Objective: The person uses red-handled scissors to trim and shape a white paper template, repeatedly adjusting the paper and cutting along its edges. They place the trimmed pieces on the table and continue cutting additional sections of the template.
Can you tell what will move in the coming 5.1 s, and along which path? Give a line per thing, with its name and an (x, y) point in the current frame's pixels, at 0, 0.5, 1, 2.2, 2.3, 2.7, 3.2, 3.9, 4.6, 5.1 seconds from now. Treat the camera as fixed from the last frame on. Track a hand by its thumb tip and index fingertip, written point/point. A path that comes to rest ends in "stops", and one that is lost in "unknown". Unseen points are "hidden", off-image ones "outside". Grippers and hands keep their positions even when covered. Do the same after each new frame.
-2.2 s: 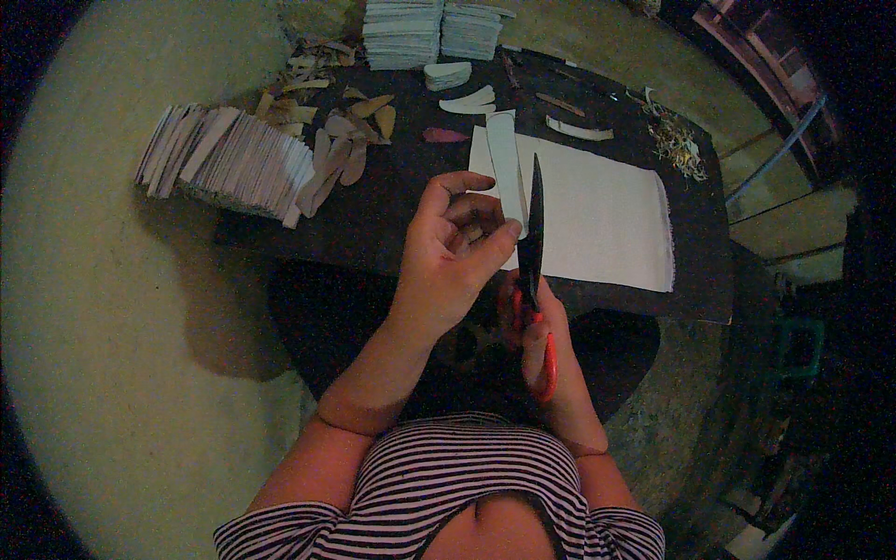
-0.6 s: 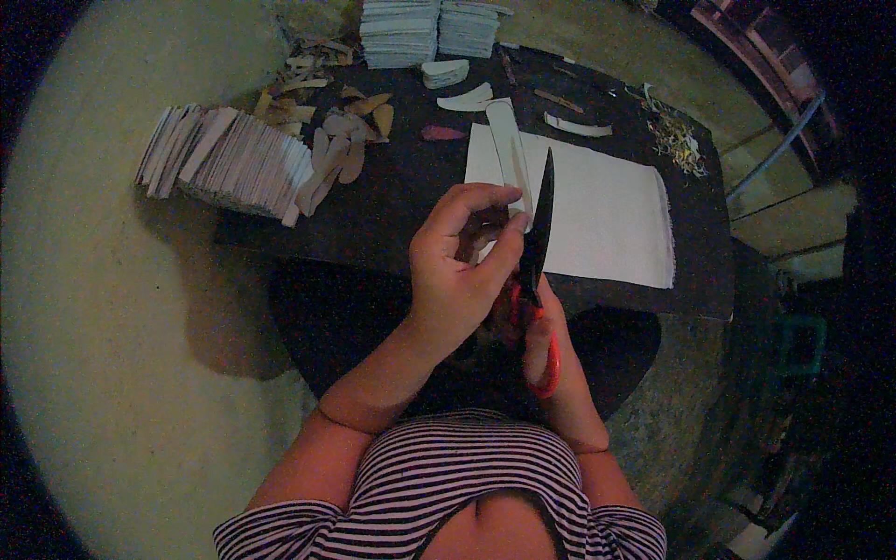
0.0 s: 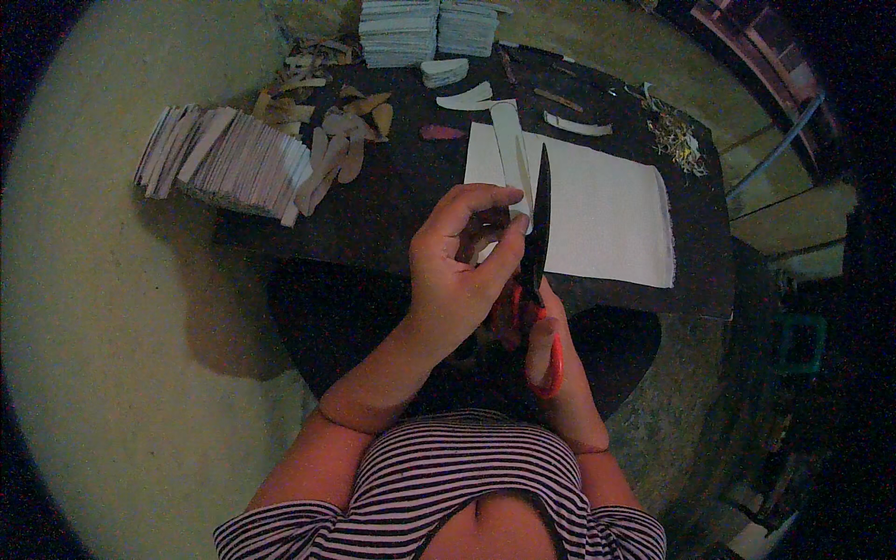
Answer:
white paper template strip: (512, 165) (521, 167) (517, 168) (530, 175) (529, 174) (530, 177) (534, 183) (522, 176) (507, 174) (516, 187)
left hand: (521, 229)/(516, 199) (524, 235)/(518, 204) (521, 231)/(517, 198) (531, 238)/(530, 200) (532, 239)/(530, 201) (532, 244)/(530, 207) (534, 248)/(531, 212) (525, 234)/(525, 199) (526, 228)/(521, 192) (511, 222)/(513, 194)
right hand: (535, 276)/(502, 285) (513, 301)/(507, 273) (529, 300)/(505, 273) (538, 306)/(510, 273) (539, 307)/(510, 274) (542, 309)/(514, 274) (536, 294)/(513, 276) (513, 302)/(517, 272) (506, 293)/(515, 275) (533, 298)/(508, 267)

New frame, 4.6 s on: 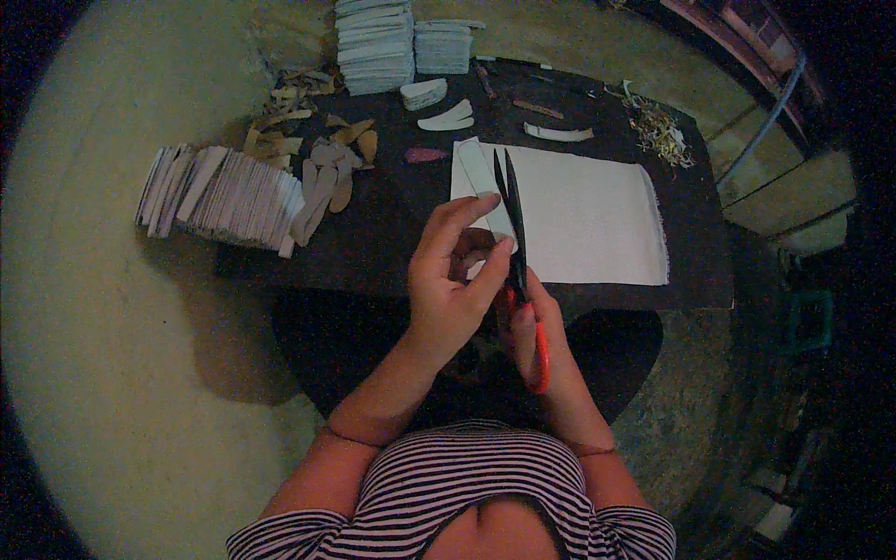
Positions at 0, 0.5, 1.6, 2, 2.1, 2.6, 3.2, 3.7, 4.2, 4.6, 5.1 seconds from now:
white paper template strip: (484, 193) (496, 205) (490, 208) (493, 208) (494, 209) (506, 232) (506, 260) stops
right hand: (496, 307)/(505, 289) (520, 311)/(497, 281) (499, 317)/(499, 289) (501, 309)/(502, 291) (505, 303)/(503, 288) (507, 305)/(509, 278) (504, 309)/(507, 281) (506, 311)/(502, 278) (504, 312)/(505, 282) (499, 310)/(503, 282) (507, 306)/(504, 280)

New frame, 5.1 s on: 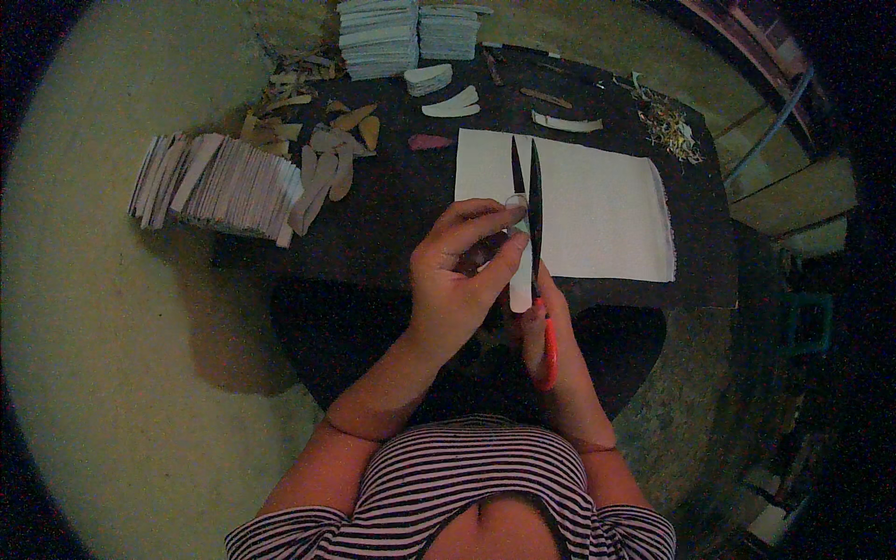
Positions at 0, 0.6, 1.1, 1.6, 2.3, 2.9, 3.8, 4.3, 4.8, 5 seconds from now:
white paper template strip: (522, 258) (515, 262) (504, 266) (489, 268) (496, 271) (481, 271) (474, 257) (469, 245) (464, 236) (460, 233)
left hand: (517, 242)/(515, 211) (513, 245)/(514, 215) (505, 249)/(509, 220) (503, 222)/(477, 192) (507, 225)/(484, 197) (500, 227)/(482, 203) (486, 238)/(483, 214) (504, 225)/(498, 223) (501, 223)/(498, 225) (496, 221)/(493, 220)

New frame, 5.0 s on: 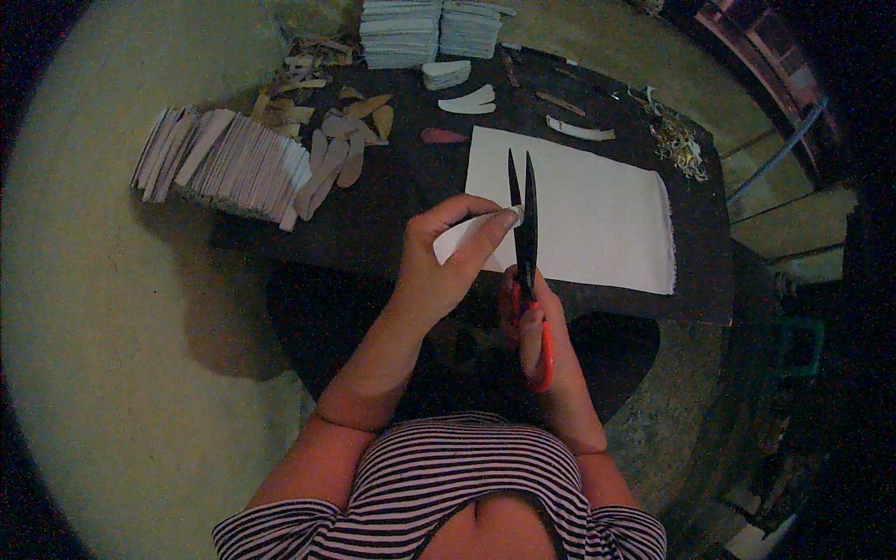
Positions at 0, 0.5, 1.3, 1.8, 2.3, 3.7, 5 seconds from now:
white paper template strip: (472, 231) (467, 223) (463, 210) (462, 191) (467, 182) (496, 173) (459, 185)
left hand: (508, 221)/(504, 220) (511, 222)/(504, 215) (509, 229)/(500, 215) (502, 223)/(489, 198) (498, 224)/(484, 188) (503, 225)/(469, 173) (483, 222)/(459, 178)
right hand: (508, 304)/(509, 285) (534, 306)/(504, 287) (498, 301)/(499, 289) (498, 306)/(500, 290) (500, 312)/(505, 276) (526, 307)/(497, 291) (509, 315)/(508, 280)

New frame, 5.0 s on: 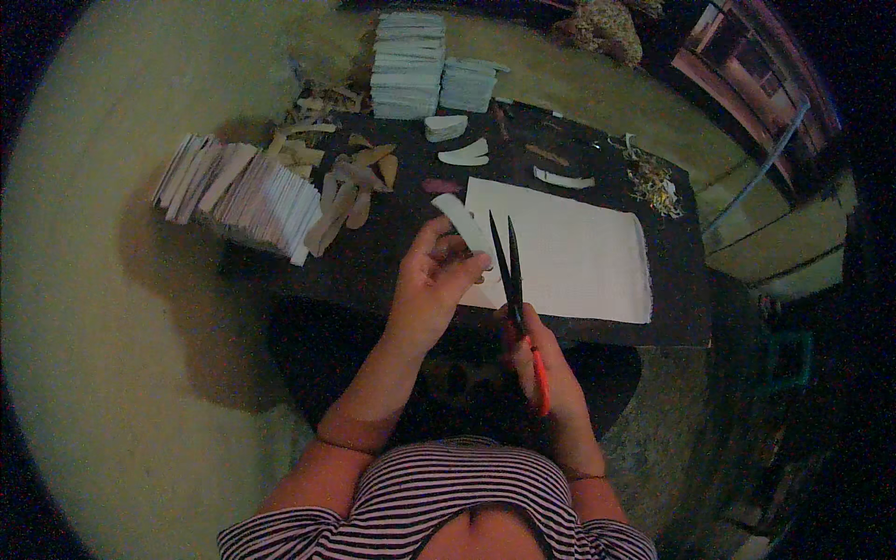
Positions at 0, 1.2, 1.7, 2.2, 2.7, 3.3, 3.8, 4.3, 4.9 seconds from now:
white paper template strip: (466, 227) (477, 233) (477, 225) (479, 227) (482, 230) (481, 230) (486, 227) stops
left hand: (488, 259)/(466, 221) (496, 274)/(462, 221) (496, 273)/(465, 221) stops
right hand: (513, 341)/(507, 314) (501, 363)/(496, 324) (504, 365)/(502, 326) (512, 362)/(505, 304) (514, 358)/(491, 314) (517, 356)/(494, 324) (511, 352)/(498, 314) (498, 358)/(499, 313) (491, 361)/(498, 318)

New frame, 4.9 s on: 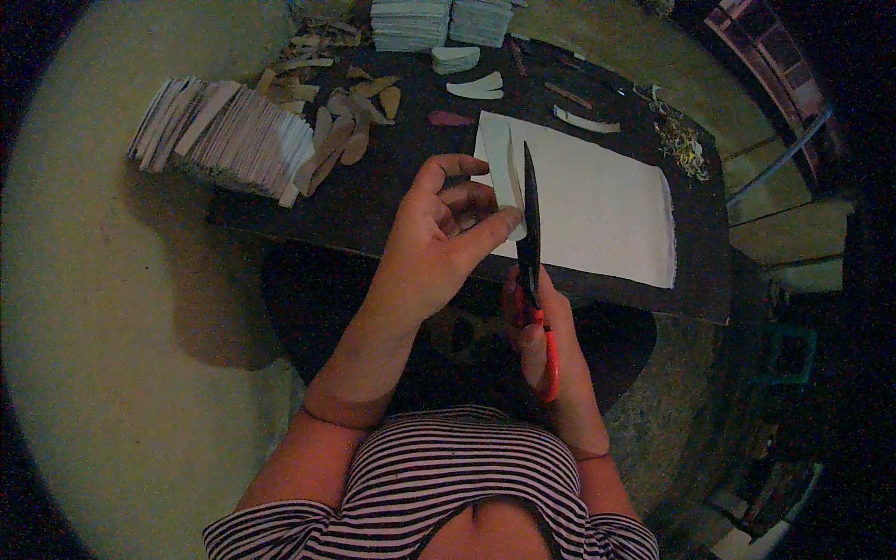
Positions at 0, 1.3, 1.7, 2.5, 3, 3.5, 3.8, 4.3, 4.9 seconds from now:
red-handled scissors: (529, 273) (527, 271) (533, 265) (577, 239) (593, 215) stops
white paper template strip: (504, 175) (503, 177) (502, 177) (462, 186) (498, 188) (490, 226) (485, 223) (464, 175) (483, 103)
left hand: (516, 220)/(487, 167) (518, 217)/(482, 168) (513, 212)/(483, 170) (468, 195)/(471, 187) (487, 202)/(495, 205) (452, 239)/(483, 218) (457, 244)/(473, 219) (452, 182)/(455, 166) (463, 91)/(466, 83)
right hand: (501, 328)/(509, 274) (534, 322)/(505, 282) (533, 311)/(513, 271) (555, 261)/(572, 238) (608, 233)/(609, 220) (606, 236)/(605, 208) (606, 239)/(604, 215) (584, 253)/(583, 224) (556, 276)/(556, 245)

